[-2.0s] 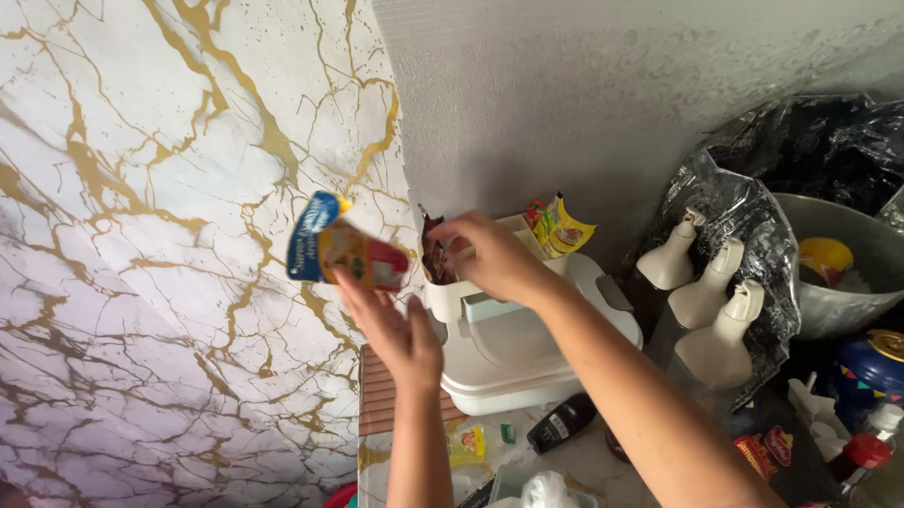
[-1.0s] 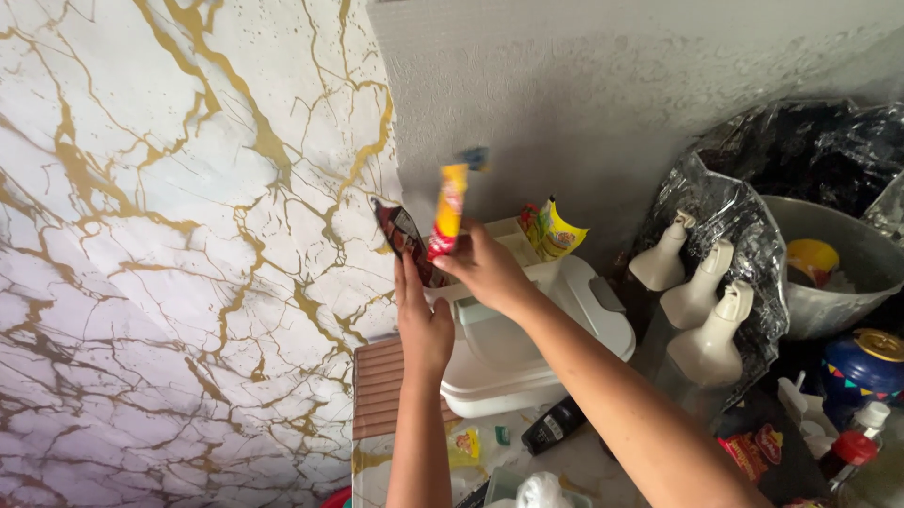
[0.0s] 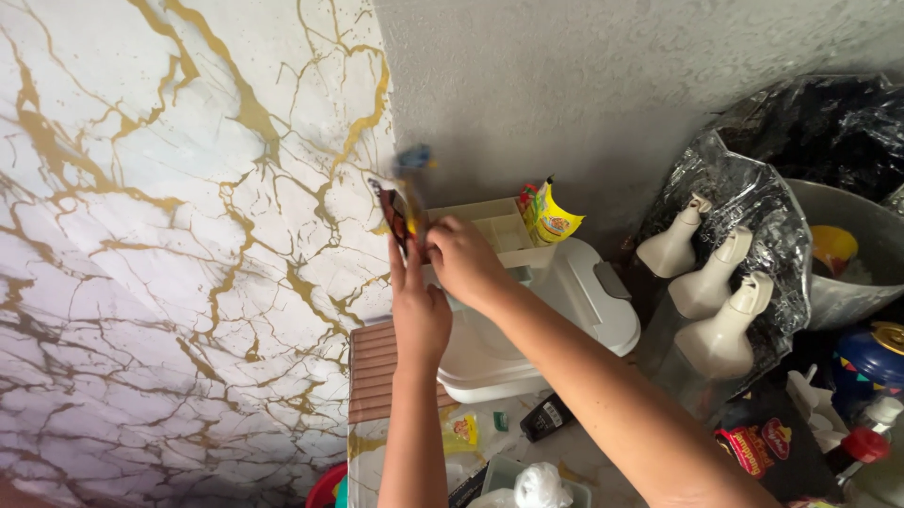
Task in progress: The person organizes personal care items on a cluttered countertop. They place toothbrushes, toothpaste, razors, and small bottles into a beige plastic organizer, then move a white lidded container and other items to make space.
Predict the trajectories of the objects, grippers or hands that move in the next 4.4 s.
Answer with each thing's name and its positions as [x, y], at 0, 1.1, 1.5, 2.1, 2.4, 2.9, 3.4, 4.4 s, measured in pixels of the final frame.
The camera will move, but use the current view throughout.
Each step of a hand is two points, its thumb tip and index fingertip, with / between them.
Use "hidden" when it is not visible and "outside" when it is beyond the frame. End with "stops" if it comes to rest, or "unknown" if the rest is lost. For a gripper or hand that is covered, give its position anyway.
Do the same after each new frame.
yellow and blue sachets: [411, 205] [431, 218] stops
dark red sachet: [391, 214] [414, 220] stops
left hand: [424, 292]/[411, 242] [441, 286]/[443, 266] [445, 293]/[453, 268] [441, 316]/[431, 285] [409, 332]/[388, 293] [354, 333]/[347, 310] outside outside
right hand: [432, 248]/[430, 244] [573, 195]/[604, 179] [538, 212]/[550, 206] [533, 329]/[523, 307] [453, 400]/[446, 390] [470, 377]/[489, 393] [333, 490]/[312, 423] outside

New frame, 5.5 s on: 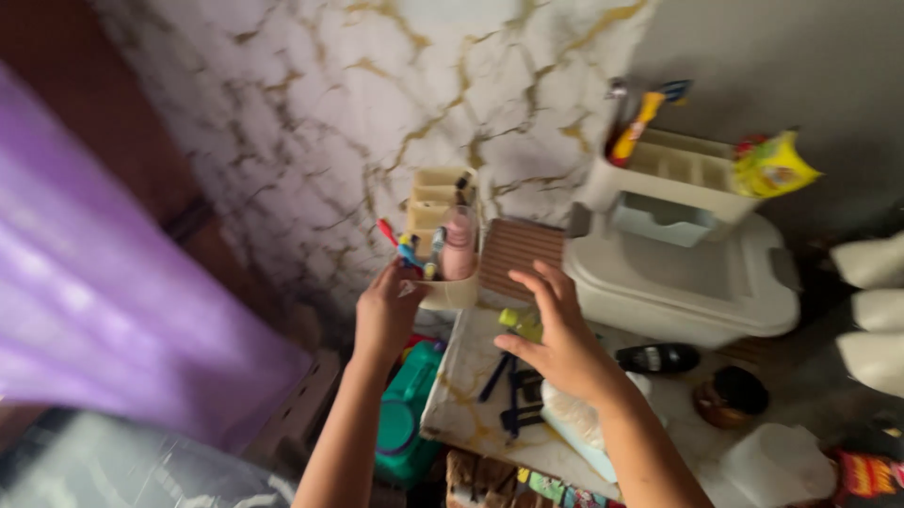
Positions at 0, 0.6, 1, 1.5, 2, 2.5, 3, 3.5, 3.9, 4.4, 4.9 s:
beige organizer with toothbrushes: [442, 240] [539, 243] [532, 239] [493, 243] [490, 260] [488, 274] [483, 261] [498, 251] [509, 232] [520, 224] [526, 223]
left hand: [423, 288]/[413, 276] [506, 293]/[496, 278] [506, 293]/[497, 277] [524, 309]/[531, 284] [504, 331]/[531, 297] [422, 283]/[405, 261] [414, 251]/[428, 249] [432, 231]/[444, 218] [445, 217]/[449, 218] [456, 198]/[472, 199] [465, 198]/[473, 203]
right hand: [498, 342]/[513, 275] [574, 319]/[594, 277] [549, 278]/[569, 227] [543, 266]/[558, 208] [532, 305]/[534, 296] [540, 315]/[539, 317] [534, 299]/[540, 280] [571, 291]/[584, 262] [581, 298]/[588, 262] [584, 297]/[597, 261] [867, 282]/[887, 261]

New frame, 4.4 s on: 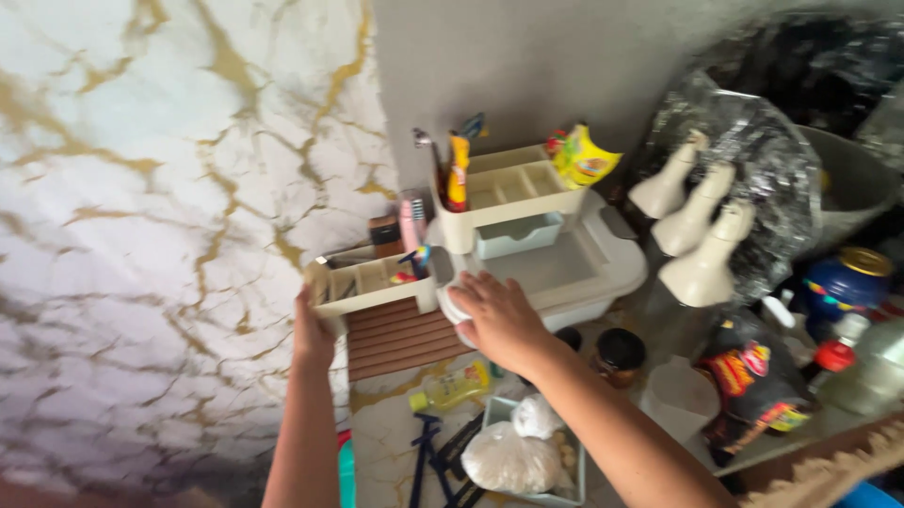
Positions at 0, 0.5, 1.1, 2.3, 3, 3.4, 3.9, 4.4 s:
beige organizer with toothbrushes: [371, 286] [375, 282] [373, 278] [365, 288] [363, 298] [267, 356] [187, 501] outside
white lidded container: [540, 271] [540, 271] [540, 271] [540, 271] [540, 271] [542, 279] [450, 295] [402, 305]
left hand: [302, 288]/[321, 279] [312, 282]/[326, 280] [308, 281]/[321, 276] [300, 299]/[314, 287] [288, 311]/[290, 304] [194, 404]/[206, 389] [167, 460]/[184, 439] [152, 494]/[173, 468]
right hand: [460, 326]/[452, 288] [638, 217]/[641, 193] [697, 162]/[698, 130] [689, 166]/[706, 145] [544, 300]/[561, 289] [518, 328]/[492, 293] [426, 345]/[403, 319] [367, 355]/[349, 332]

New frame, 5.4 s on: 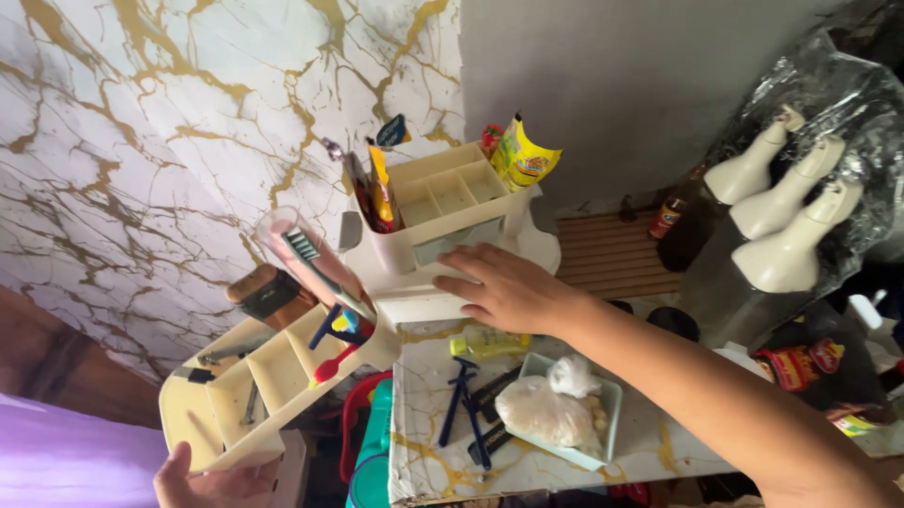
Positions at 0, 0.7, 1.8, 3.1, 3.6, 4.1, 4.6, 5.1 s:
beige organizer with toothbrushes: [268, 384] [640, 283] [761, 213] [651, 239] [622, 219] [632, 205] stops
left hand: [183, 446]/[206, 408] [462, 307]/[471, 284] [581, 232]/[563, 219] [542, 296]/[496, 269] [539, 300]/[496, 268] [536, 296]/[494, 261] [527, 296]/[482, 267] [528, 293]/[489, 262]
right hand: [465, 312]/[437, 280] [779, 220]/[776, 172] [689, 261]/[669, 232] [610, 276]/[601, 271] [573, 249]/[575, 256] [588, 279]/[584, 259] [471, 235]/[469, 220] [504, 208]/[505, 201]

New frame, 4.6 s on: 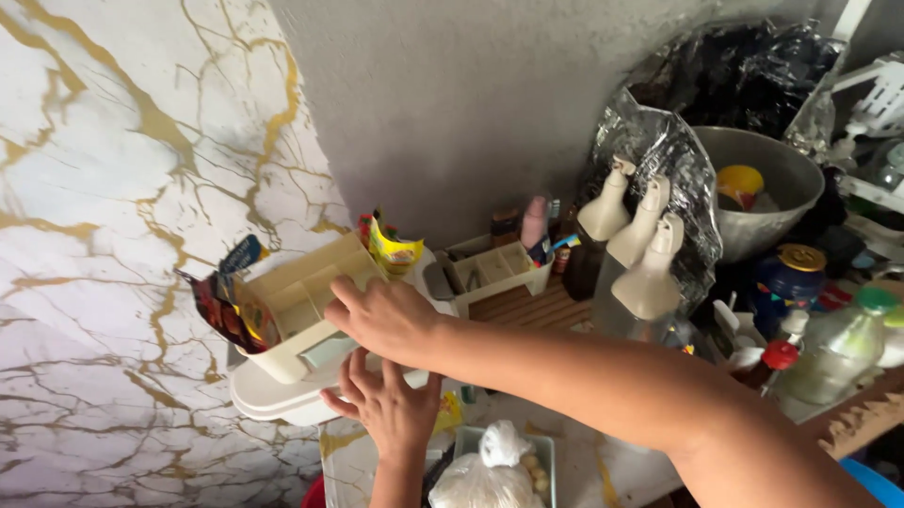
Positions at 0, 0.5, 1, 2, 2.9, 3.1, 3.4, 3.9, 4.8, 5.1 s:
beige organizer with blue drawer: [314, 303] [351, 287] [354, 292] [366, 296] [366, 296] [366, 296] [370, 291] [491, 209] [501, 248] [500, 254]
beige organizer with toothbrushes: [497, 271] [497, 271] [497, 271] [502, 286] [517, 368] [528, 355] stops
white lidded container: [336, 360] [336, 359] [334, 365] [342, 358] [346, 340] stops
left hand: [438, 364]/[386, 347] [436, 363]/[390, 342] [407, 359]/[368, 349] [398, 355]/[328, 355] [396, 357]/[319, 357] [373, 350]/[260, 355] [377, 333]/[275, 321] [484, 256]/[416, 237] [495, 278]/[435, 267] [497, 275]/[434, 266]
right hand: [359, 322]/[354, 308] [388, 288]/[388, 281] [376, 341]/[366, 313] [512, 304]/[500, 303] [504, 351]/[497, 321] [439, 314]/[450, 254] [418, 313]/[443, 236] [542, 224]/[578, 156] [544, 260]/[567, 220] [545, 270]/[562, 250]

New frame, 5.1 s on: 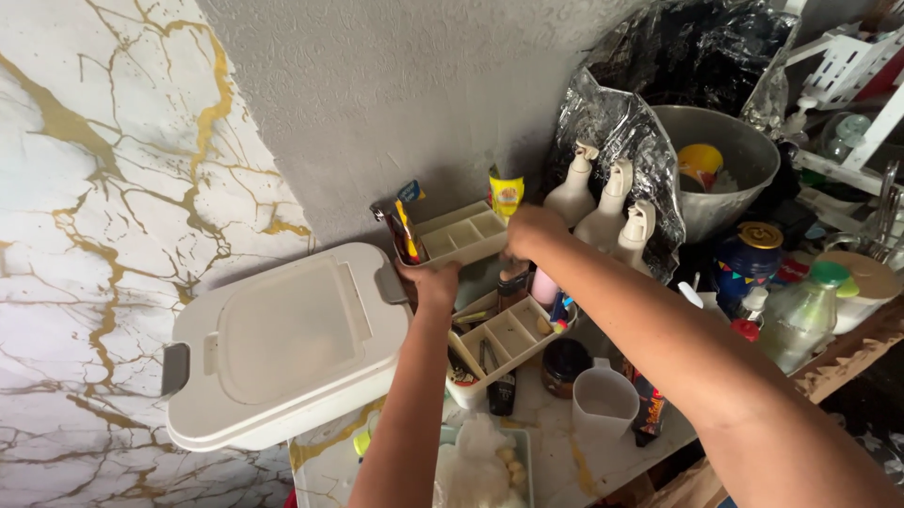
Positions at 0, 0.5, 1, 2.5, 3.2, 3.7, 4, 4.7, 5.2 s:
beige organizer with blue drawer: [460, 240] [463, 261] [471, 247] [451, 267] stops
beige organizer with toothbrushes: [501, 343] [501, 343] [501, 343] [473, 356] [488, 344] stops
knotted white plastic bag: [473, 466] [473, 466] [473, 466] [473, 466] [463, 477] [506, 409] [547, 404] stops
pale blue drawer tray with garlic: [489, 471] [489, 471] [489, 471] [489, 471] [489, 471] [474, 475] [485, 461] [495, 472] [506, 449]
left hand: [459, 262]/[394, 257] [432, 265]/[421, 280] [380, 301]/[327, 265] [409, 342]/[390, 303] [435, 490]/[429, 435] [446, 463]/[439, 422] [439, 452]/[436, 419] [397, 501]/[356, 482] outside/[343, 486]
right hand: [508, 254]/[523, 232] [490, 249]/[503, 243] [459, 278]/[461, 280] [466, 365]/[442, 331] [478, 489]/[441, 456] [493, 405]/[483, 388] [541, 401]/[526, 392] [440, 486]/[416, 457] [433, 489]/[424, 478]

